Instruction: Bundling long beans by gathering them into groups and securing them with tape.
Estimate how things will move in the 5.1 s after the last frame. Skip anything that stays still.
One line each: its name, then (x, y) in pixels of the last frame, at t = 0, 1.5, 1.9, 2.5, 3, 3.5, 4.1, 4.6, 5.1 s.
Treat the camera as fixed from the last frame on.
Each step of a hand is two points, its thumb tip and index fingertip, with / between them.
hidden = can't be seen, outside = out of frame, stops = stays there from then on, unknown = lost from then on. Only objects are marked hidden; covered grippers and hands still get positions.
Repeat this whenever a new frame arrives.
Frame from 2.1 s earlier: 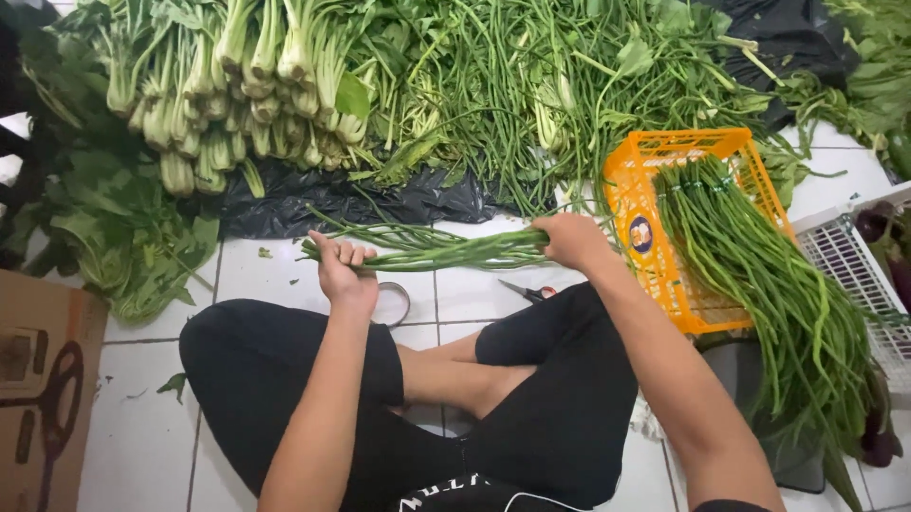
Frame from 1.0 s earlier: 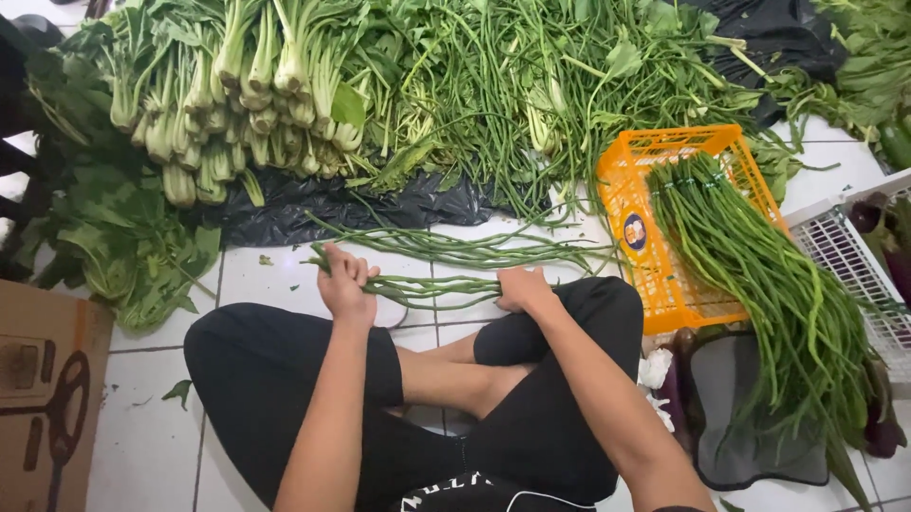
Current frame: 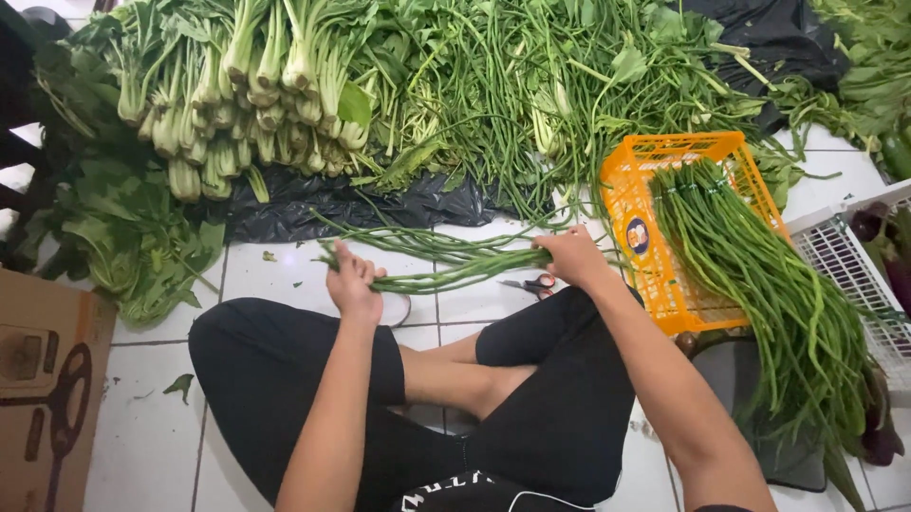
small bunch of long beans: (444, 276) (463, 304) (457, 310) (456, 310) (454, 309) stops
scissors with black and orange handles: (532, 286) hidden (544, 290) (534, 287) (530, 282) (529, 294) (490, 275) (474, 277) (470, 276)
left hand: (336, 241)/(351, 262) (423, 261)/(425, 263) (422, 263)/(431, 256) (419, 261)/(413, 262) (422, 260)/(419, 263) (430, 263)/(425, 263) stops
right hand: (547, 269)/(538, 253) (550, 275)/(558, 282) (548, 288)/(545, 284) (550, 282)/(552, 283) (532, 288)/(542, 286) (531, 305)/(528, 292) (495, 293)/(500, 275) (484, 295)/(488, 278) (480, 292)/(486, 275)

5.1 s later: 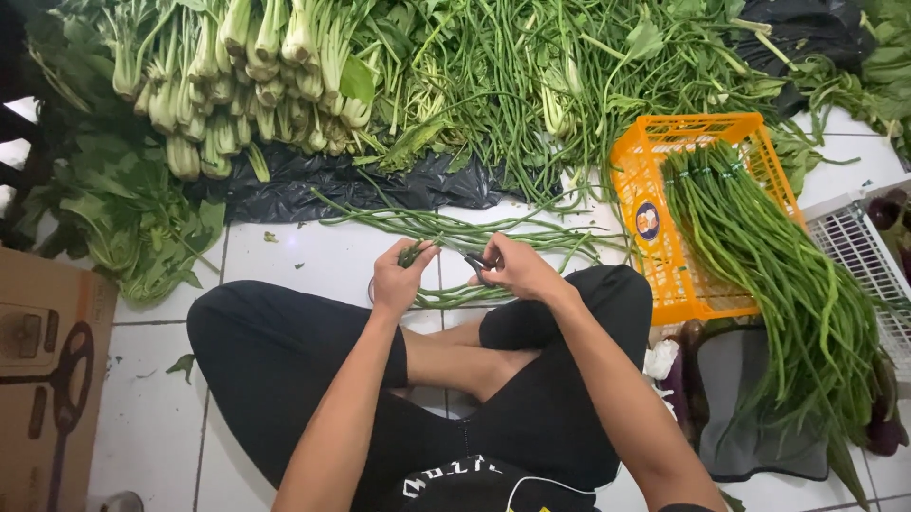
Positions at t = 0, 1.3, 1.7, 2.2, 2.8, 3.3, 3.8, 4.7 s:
scissors with black and orange handles: (475, 262) (474, 257) (483, 253) (450, 262) (454, 262) (454, 264) (519, 209) (455, 240)
left hand: (437, 245)/(431, 249) (437, 245)/(429, 245) (419, 241)/(414, 238) (417, 243)/(411, 239) (413, 245)/(426, 240) (410, 250)/(420, 247) (424, 250)/(429, 250) (430, 250)/(432, 250)
right hand: (485, 278)/(491, 261) (477, 279)/(492, 264) (462, 266)/(482, 248) (450, 275)/(451, 253) (454, 274)/(456, 259) (459, 277)/(455, 261) (495, 201)/(510, 196) (425, 247)/(436, 227)

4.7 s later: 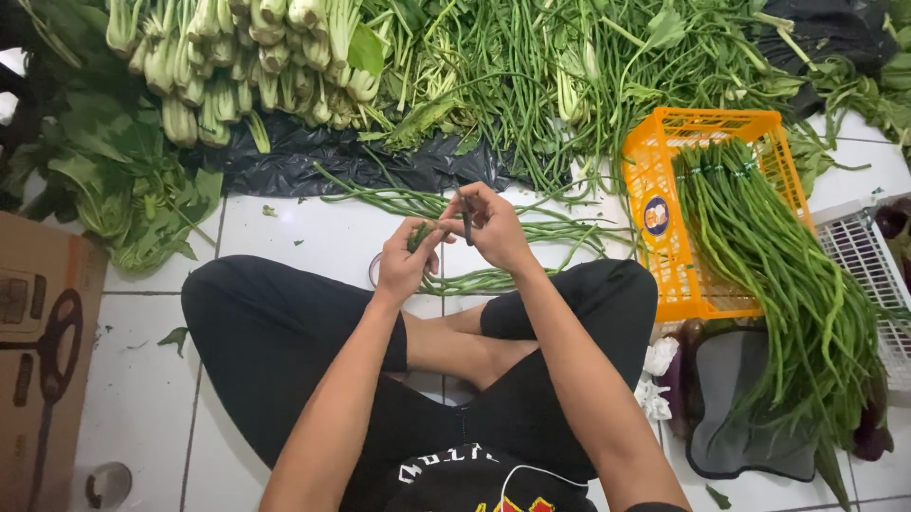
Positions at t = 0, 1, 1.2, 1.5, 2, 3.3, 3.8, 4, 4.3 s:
scissors with black and orange handles: (467, 220) (464, 239) (464, 237) (464, 238) (465, 239) (437, 245) (436, 247) (456, 221) (535, 171)
left hand: (439, 230)/(441, 230) (423, 219)/(424, 217) (425, 221)/(425, 219) (427, 222)/(426, 221) (428, 224)/(427, 221) (392, 216)/(386, 222) (397, 212)/(391, 219) stops
right hand: (435, 227)/(448, 206) (456, 268)/(471, 248) (448, 272)/(470, 253) (448, 273)/(471, 258) (452, 268)/(477, 258) (441, 262)/(437, 244) (438, 266)/(434, 247) (459, 229)/(454, 211) (506, 173)/(531, 157)

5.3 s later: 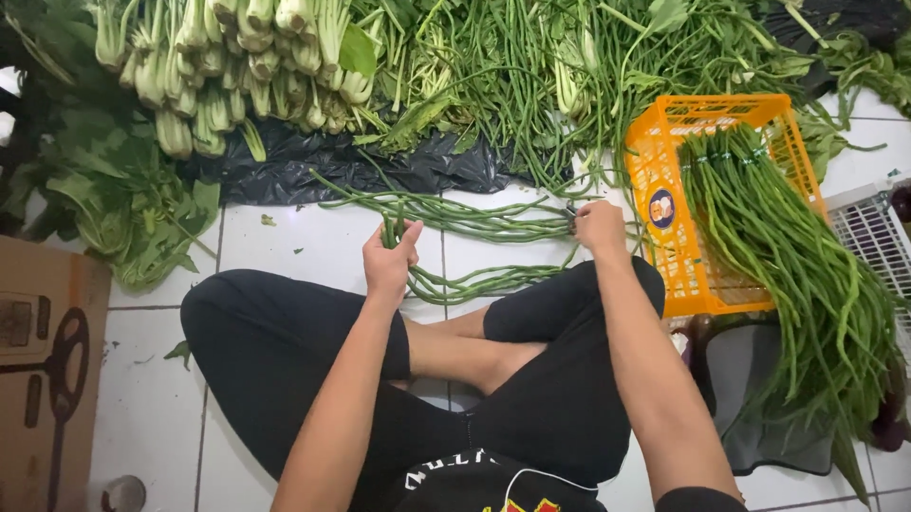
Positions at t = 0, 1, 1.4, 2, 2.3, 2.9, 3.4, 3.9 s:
small bunch of long beans: (447, 289) (423, 283) (429, 282) (440, 286) (437, 290) (436, 292) (430, 294) (431, 305)
left hand: (417, 222)/(412, 230) (351, 212)/(394, 199) (358, 216)/(398, 209) (386, 247)/(384, 240) (429, 238)/(427, 225) (418, 231)/(402, 217) (404, 225)/(408, 218) (398, 224)/(404, 220)
right hand: (575, 224)/(574, 219) (421, 275)/(424, 268) (422, 268)/(427, 267) (424, 262)/(427, 265) (416, 272)/(422, 264) (427, 259)/(432, 252) stops

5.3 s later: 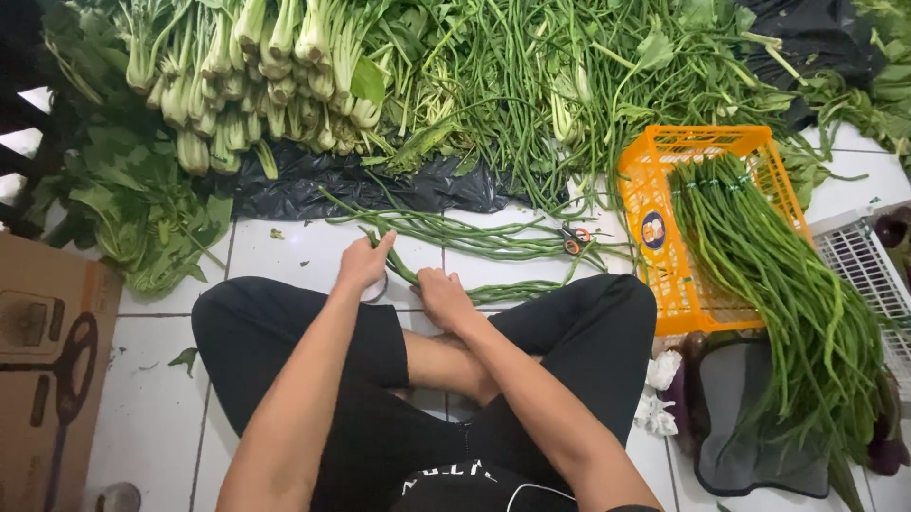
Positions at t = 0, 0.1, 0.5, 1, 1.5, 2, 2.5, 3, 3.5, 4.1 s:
small bunch of long beans: (433, 286) (432, 284) (432, 285) (432, 285) (492, 305) stops
roll of green tape: (367, 283) (367, 283) (373, 274) (372, 246) (417, 253) (473, 265) (477, 265) (471, 262) (477, 260) (468, 262)
left hand: (390, 236)/(380, 249) (378, 237)/(366, 252) (385, 273)/(364, 257) (385, 265)/(357, 226) (428, 271)/(410, 217) (463, 289)/(441, 238) (470, 288)/(451, 243) (471, 287)/(449, 238) (468, 278)/(451, 237) (467, 282)/(441, 235)
right hand: (418, 286)/(422, 288) (422, 288)/(424, 284) (421, 283)/(425, 280) (424, 284)/(418, 262) (444, 296)/(438, 252) (476, 264)/(477, 238) (479, 267)/(482, 240) (475, 263)/(479, 237) (483, 259)/(485, 234) (480, 260)/(481, 240)

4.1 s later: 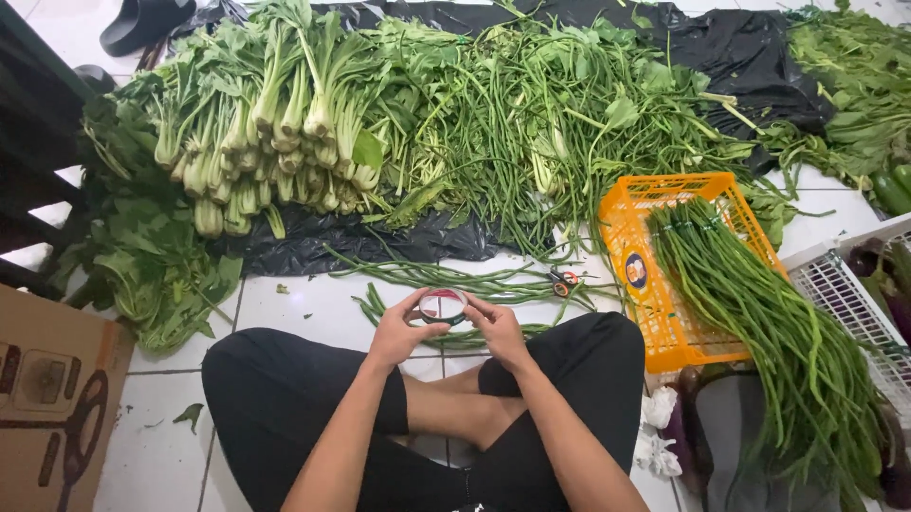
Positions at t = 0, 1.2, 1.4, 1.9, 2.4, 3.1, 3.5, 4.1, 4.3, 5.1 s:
roll of green tape: (443, 307) (446, 304) (446, 303) (444, 314) (447, 320) stops
left hand: (450, 332)/(427, 290) (448, 326)/(430, 294) (451, 327)/(429, 291) (454, 339)/(440, 293) (457, 349)/(439, 298) (475, 350)/(456, 302) (474, 349)/(456, 303) (476, 348)/(455, 302) (477, 347)/(456, 302) (472, 340)/(450, 299)

